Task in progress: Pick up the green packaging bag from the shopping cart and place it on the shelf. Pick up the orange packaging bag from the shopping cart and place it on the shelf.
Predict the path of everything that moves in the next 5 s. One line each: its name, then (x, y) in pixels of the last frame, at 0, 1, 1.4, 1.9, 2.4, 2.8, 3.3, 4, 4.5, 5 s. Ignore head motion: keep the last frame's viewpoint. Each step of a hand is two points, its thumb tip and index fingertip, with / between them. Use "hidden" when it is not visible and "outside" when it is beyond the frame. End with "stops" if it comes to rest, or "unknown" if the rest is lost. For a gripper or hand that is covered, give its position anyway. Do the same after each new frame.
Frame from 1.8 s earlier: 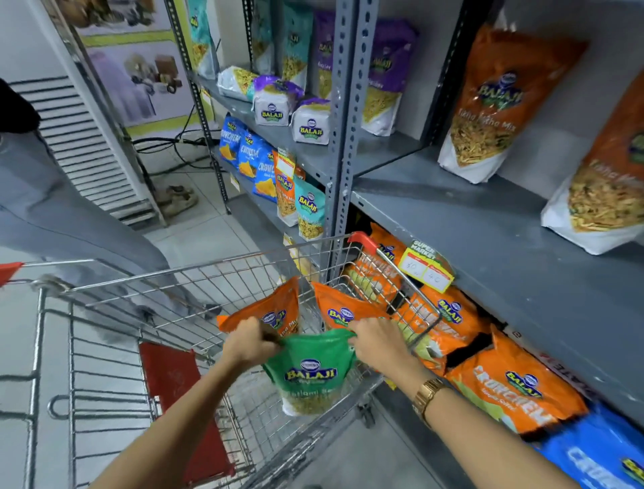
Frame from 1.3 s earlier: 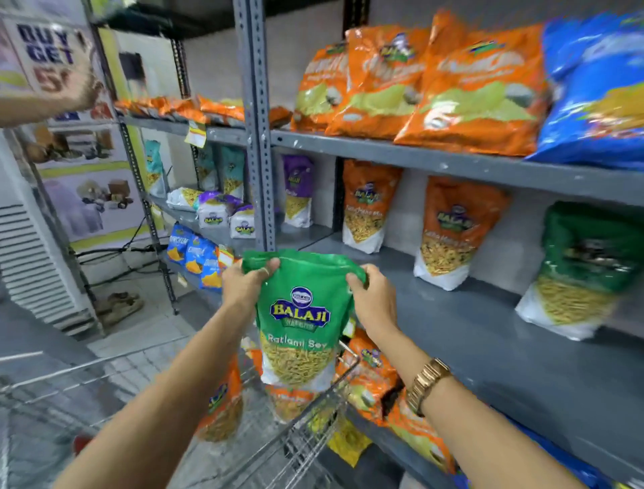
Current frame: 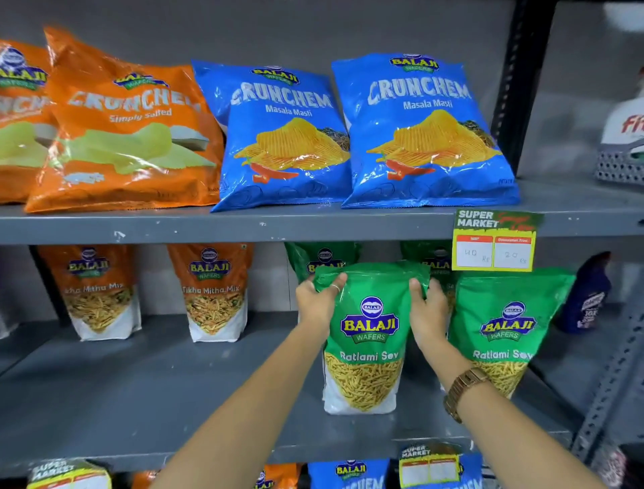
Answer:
green Balaji Ratlami Sev bag: (366, 339) (339, 365) stops
orange Balaji Tikha Mitha Mix bag: outside outside outside outside outside outside outside (195, 349) (231, 335) (223, 333)
left hand: (346, 274)/(329, 276) (62, 457)/(48, 457) outside outside outside outside outside (118, 267)/(124, 271) (162, 270)/(160, 271) (77, 344)/(83, 349)
right hand: (415, 279)/(431, 278) (238, 407)/(245, 388) (69, 488)/(73, 472) outside outside outside (35, 403)/(17, 403) (229, 267)/(227, 263) (258, 270)/(260, 261) (187, 338)/(183, 324)

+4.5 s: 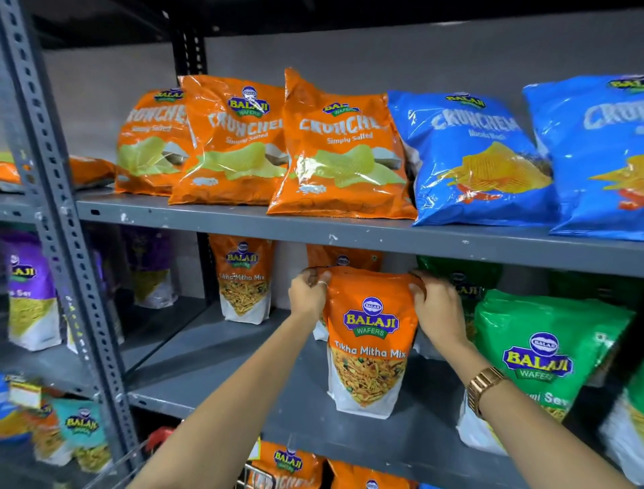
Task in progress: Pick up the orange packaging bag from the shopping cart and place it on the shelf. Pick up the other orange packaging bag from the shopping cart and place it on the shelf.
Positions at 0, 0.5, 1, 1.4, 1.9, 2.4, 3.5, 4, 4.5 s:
orange Balaji Tikha Mitha Mix bag: outside outside outside outside outside outside (173, 382) (229, 323) (237, 318)
left hand: (326, 271)/(318, 272) (264, 324)/(266, 328) outside/(68, 485) outside outside outside (117, 307)/(106, 311) (193, 273)/(186, 276) (219, 290)/(185, 259)
right hand: (415, 283)/(415, 274) (351, 336)/(348, 323) (199, 454)/(186, 413) outside outside outside (247, 291)/(232, 280) (277, 277)/(271, 268) (261, 303)/(277, 289)

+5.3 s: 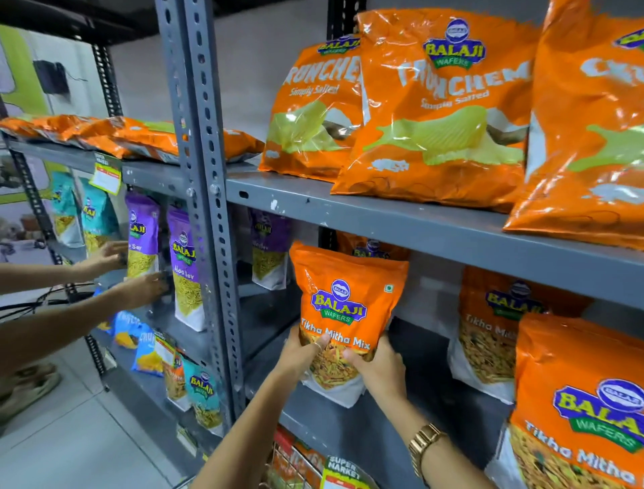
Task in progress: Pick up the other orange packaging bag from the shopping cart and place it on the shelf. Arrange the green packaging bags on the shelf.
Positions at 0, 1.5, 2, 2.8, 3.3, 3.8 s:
orange Balaji Tikha Mitha Mix bag: (589, 421) (587, 437) (555, 420) (499, 394) (519, 407) (532, 417)
left hand: (328, 332)/(310, 323) (498, 395)/(473, 374) (536, 430)/(502, 397) (480, 402)/(435, 354) (611, 430)/(587, 395) outside
right hand: (340, 349)/(360, 339) (630, 460)/outside (580, 462)/(618, 477) (537, 445)/(582, 433) outside outside

